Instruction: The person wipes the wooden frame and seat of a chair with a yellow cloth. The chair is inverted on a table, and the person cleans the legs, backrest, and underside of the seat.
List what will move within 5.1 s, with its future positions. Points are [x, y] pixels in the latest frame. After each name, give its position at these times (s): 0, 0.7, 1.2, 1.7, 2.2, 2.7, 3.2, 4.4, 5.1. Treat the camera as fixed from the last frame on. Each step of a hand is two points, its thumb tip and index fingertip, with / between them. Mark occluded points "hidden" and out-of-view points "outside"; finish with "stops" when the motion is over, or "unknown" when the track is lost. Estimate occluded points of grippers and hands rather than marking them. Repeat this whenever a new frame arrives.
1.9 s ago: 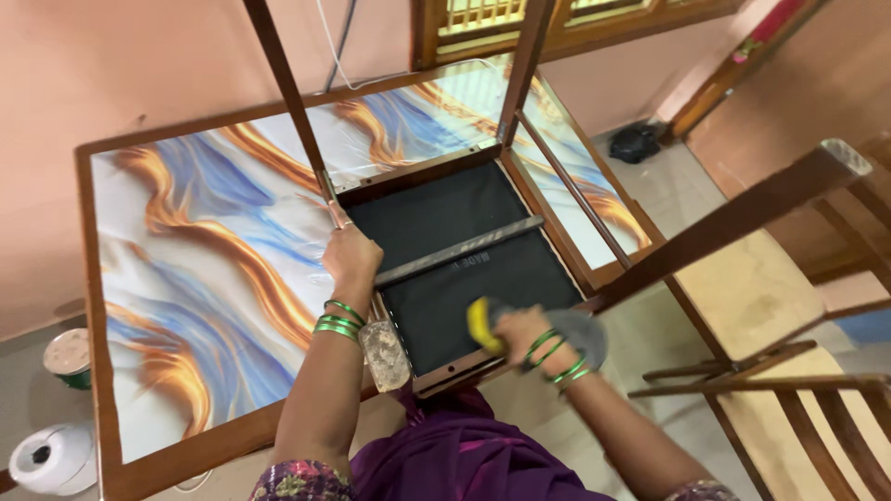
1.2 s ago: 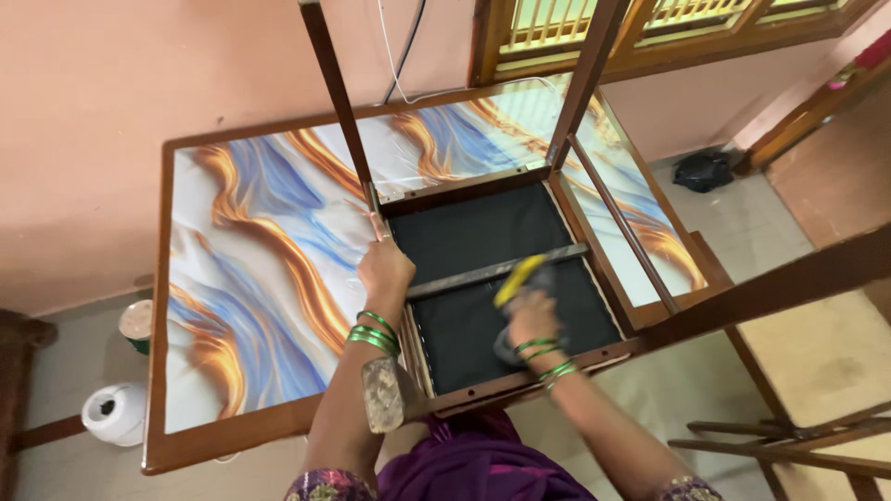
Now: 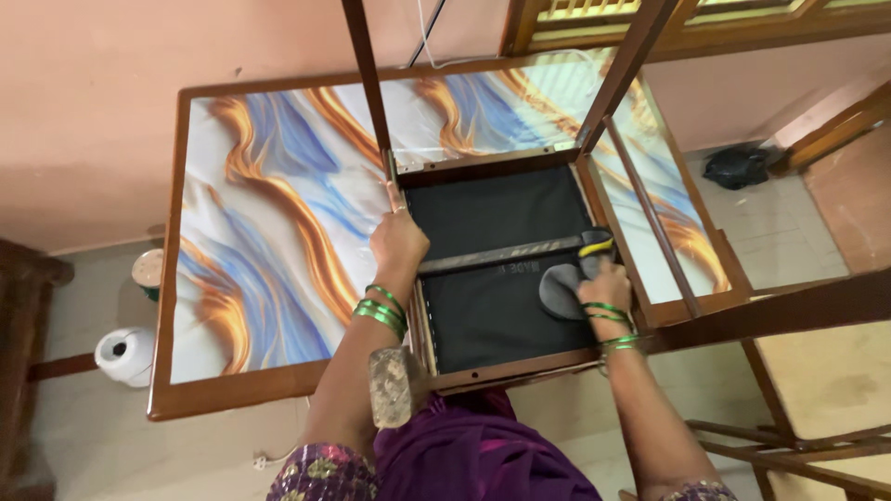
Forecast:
yellow and grey cloth: [575, 274] [583, 308] [535, 274] [428, 317] [476, 280] [581, 273] [568, 195] [545, 177] [443, 215]
left hand: [411, 233]/[383, 182] [403, 233]/[373, 182] [400, 236]/[369, 186] [398, 238]/[366, 188] [401, 240]/[370, 190] [405, 238]/[373, 188] [408, 239]/[379, 193] stops
right hand: [588, 279]/[603, 254] [594, 318]/[608, 294] [553, 283]/[569, 260] [454, 320]/[437, 292] [484, 296]/[471, 290] [593, 276]/[588, 257] [568, 206]/[572, 199] [545, 193]/[551, 175] [462, 221]/[461, 212]

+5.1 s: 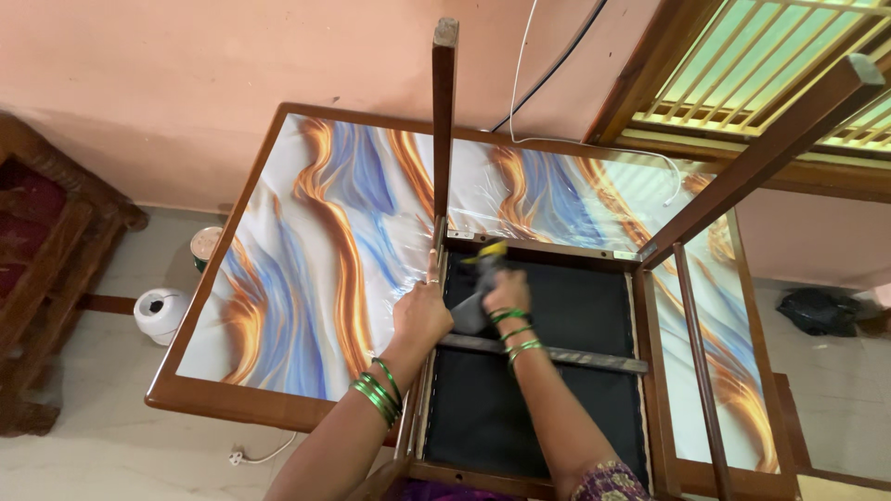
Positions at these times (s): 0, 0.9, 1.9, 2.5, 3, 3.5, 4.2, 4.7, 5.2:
yellow and grey cloth: [482, 278] [571, 322] [585, 290] [594, 309] [567, 296] [454, 267] [581, 310] [548, 307] [561, 307]
right hand: [499, 290]/[501, 281] [592, 326]/[595, 329] [598, 295]/[608, 290] [603, 311]/[611, 310] [570, 281]/[592, 269] [447, 280]/[448, 263] [572, 309]/[604, 294] [563, 304]/[586, 280] [582, 304]/[604, 281]

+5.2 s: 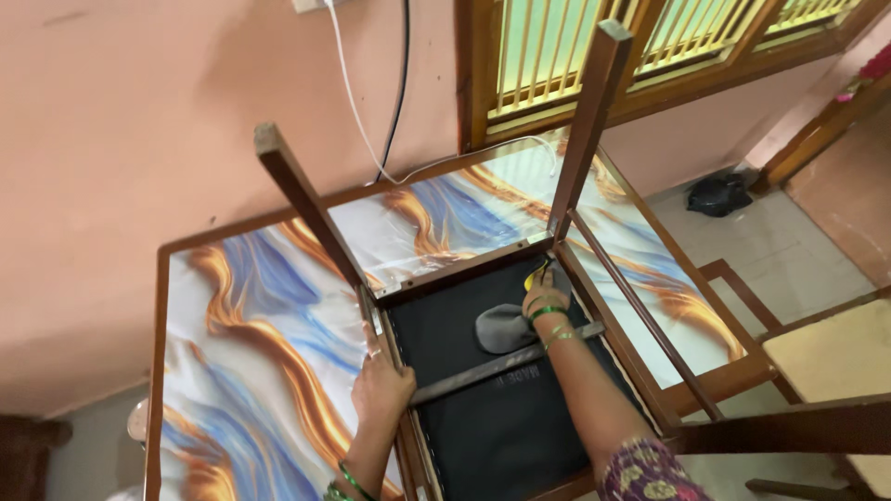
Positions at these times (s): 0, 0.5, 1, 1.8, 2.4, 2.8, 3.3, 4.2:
yellow and grey cloth: [518, 309] [517, 315] [527, 309] [413, 318] [415, 329] [414, 312] [405, 318] [396, 297]
left hand: [402, 370]/[356, 322] [404, 367]/[360, 318] [402, 369]/[360, 320] [418, 356]/[368, 316] [414, 360]/[371, 313] stops
right hand: [534, 298]/[544, 268] [533, 302]/[547, 276] [539, 306]/[547, 277] [412, 352]/[403, 328] [423, 350]/[401, 328] [409, 336]/[398, 315] [402, 314]/[398, 301] [392, 310]/[388, 285]

